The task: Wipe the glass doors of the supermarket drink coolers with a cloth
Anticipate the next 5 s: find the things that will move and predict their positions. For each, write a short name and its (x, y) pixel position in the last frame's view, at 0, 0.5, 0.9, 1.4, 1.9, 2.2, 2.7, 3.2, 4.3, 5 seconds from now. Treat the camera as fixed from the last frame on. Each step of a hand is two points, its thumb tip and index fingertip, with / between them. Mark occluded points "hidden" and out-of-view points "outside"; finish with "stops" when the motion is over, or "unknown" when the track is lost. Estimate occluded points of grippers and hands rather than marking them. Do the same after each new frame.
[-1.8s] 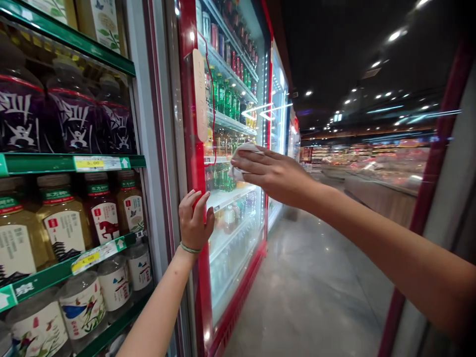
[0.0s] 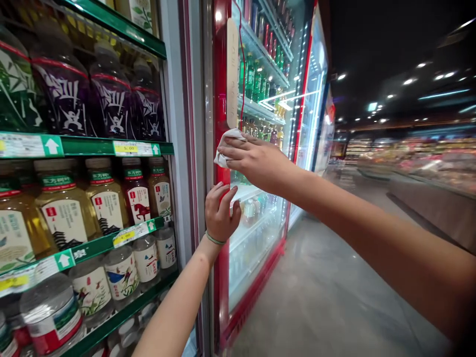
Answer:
white cleaning cloth: (228, 147) (232, 150) (229, 153) (228, 163) (235, 171) (246, 170) (261, 174) (283, 166) (362, 159) outside
left hand: (236, 202)/(239, 189) (235, 202)/(238, 189) (234, 217)/(239, 202) (236, 227)/(237, 208) (240, 228)/(238, 209) (241, 228)/(238, 209) (245, 228)/(240, 207) (257, 228)/(254, 206) (296, 234)/(303, 211) (335, 246)/(353, 222)
right hand: (241, 168)/(222, 166) (239, 170)/(221, 173) (239, 172)/(221, 172) (235, 186)/(218, 183) (242, 187)/(228, 186) (252, 188)/(238, 186) (267, 192)/(252, 188) (287, 186)/(265, 180) (351, 189)/(320, 175) (450, 204)/(415, 174)

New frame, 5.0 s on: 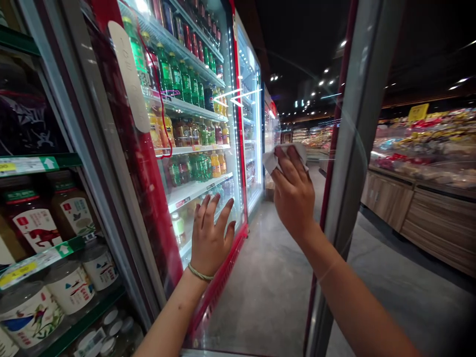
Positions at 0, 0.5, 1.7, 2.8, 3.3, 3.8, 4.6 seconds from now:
white cleaning cloth: (284, 157) (312, 159) (313, 172) (308, 186) (296, 179) (298, 184) (273, 172)
left hand: (230, 221)/(233, 201) (239, 222)/(243, 203) (239, 221)/(241, 203) (238, 224)/(242, 206) (233, 218)/(234, 197) (224, 217)/(222, 198) (210, 238)/(204, 220)
right hand: (274, 178)/(255, 161) (306, 179)/(297, 156) (297, 188)/(294, 166) (297, 202)/(284, 184) (290, 202)/(275, 187) (286, 200)/(277, 181) (255, 195)/(241, 178)

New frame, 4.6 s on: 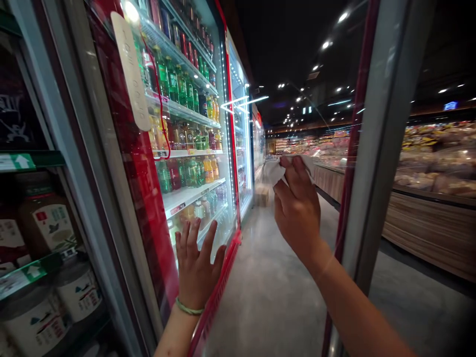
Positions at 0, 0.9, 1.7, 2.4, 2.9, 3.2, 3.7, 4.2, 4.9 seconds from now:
white cleaning cloth: (290, 169) (232, 179) (163, 183) (162, 202) (299, 199) (311, 210) (291, 221) (291, 238) (296, 244)
left hand: (220, 243)/(216, 223) (205, 279)/(195, 263) (198, 264)/(184, 241) (198, 263)/(181, 241) (209, 260)/(194, 237) (213, 258)/(198, 234) (223, 255)/(218, 233) (253, 259)/(248, 235) (249, 255)/(246, 233)
right hand: (271, 193)/(257, 176) (233, 200)/(211, 187) (169, 205)/(146, 202) (169, 219)/(149, 217) (290, 217)/(282, 207) (297, 225)/(296, 205) (282, 233)/(281, 213) (284, 250)/(280, 234) (282, 256)/(279, 240)

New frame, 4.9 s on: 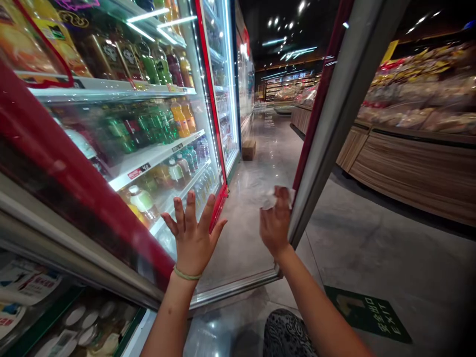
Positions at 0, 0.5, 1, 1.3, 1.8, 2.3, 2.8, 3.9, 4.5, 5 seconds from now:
white cleaning cloth: (277, 200) (223, 204) (210, 191) (193, 200) (170, 200) (133, 186) (89, 185) (85, 216) (113, 230) (123, 261)
left hand: (222, 218)/(212, 196) (191, 222)/(181, 200) (189, 234)/(165, 216) (184, 240)/(162, 220) (172, 247)/(141, 231) (160, 257)/(126, 243) (145, 261)/(111, 249) (149, 269)/(110, 262) (113, 285)/(92, 275) (92, 299)/(85, 278)
right hand: (260, 213)/(257, 198) (228, 211)/(211, 203) (212, 206)/(194, 198) (200, 213)/(177, 207) (179, 214)/(151, 211) (145, 215)/(111, 210) (114, 217)/(75, 217) (99, 244)/(73, 246) (124, 256)/(90, 260) (131, 274)/(103, 278)

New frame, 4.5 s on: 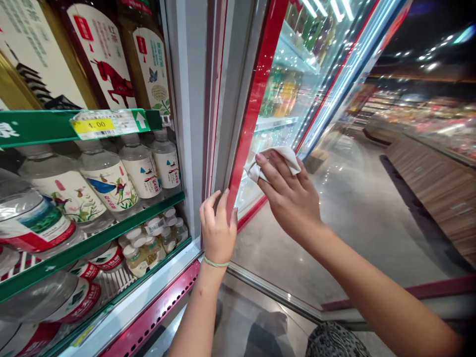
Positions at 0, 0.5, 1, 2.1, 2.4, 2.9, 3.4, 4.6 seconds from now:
white cleaning cloth: (273, 163) (250, 194) (290, 198) (325, 204) (330, 219) (386, 251) (397, 265) (368, 259)
left hand: (234, 209)/(229, 191) (218, 209)/(221, 190) (235, 214)/(242, 197) (270, 223)/(288, 203) (278, 224)/(295, 208) (307, 243)/(332, 225) (311, 243)/(344, 226) (304, 249)/(327, 242)
right hand: (263, 190)/(243, 178) (250, 209)/(233, 198) (286, 215)/(272, 204) (322, 217)/(304, 203) (332, 228)/(315, 221) (349, 247)/(342, 242) (352, 258)/(360, 249) (369, 266)/(372, 257)

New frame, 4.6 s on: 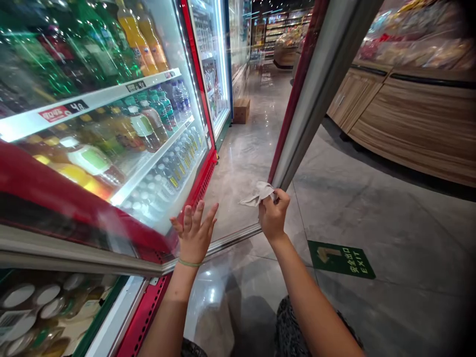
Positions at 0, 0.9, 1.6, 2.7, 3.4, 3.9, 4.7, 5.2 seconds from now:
white cleaning cloth: (260, 194) (244, 198) (252, 197) (220, 203) (186, 216) (175, 233) (133, 215) (108, 241)
left hand: (212, 220)/(215, 206) (210, 216)/(214, 201) (210, 216)/(213, 200) (187, 230)/(168, 218) (177, 244)/(139, 236) (163, 247)/(113, 241) (114, 258)/(74, 249) (55, 283)/(41, 262)
right hand: (263, 199)/(261, 192) (249, 205)/(242, 201) (246, 205)/(251, 194) (213, 212)/(202, 210) (182, 233)/(163, 230) (173, 247)/(153, 247) (141, 243)/(102, 247) (127, 254)/(87, 269)

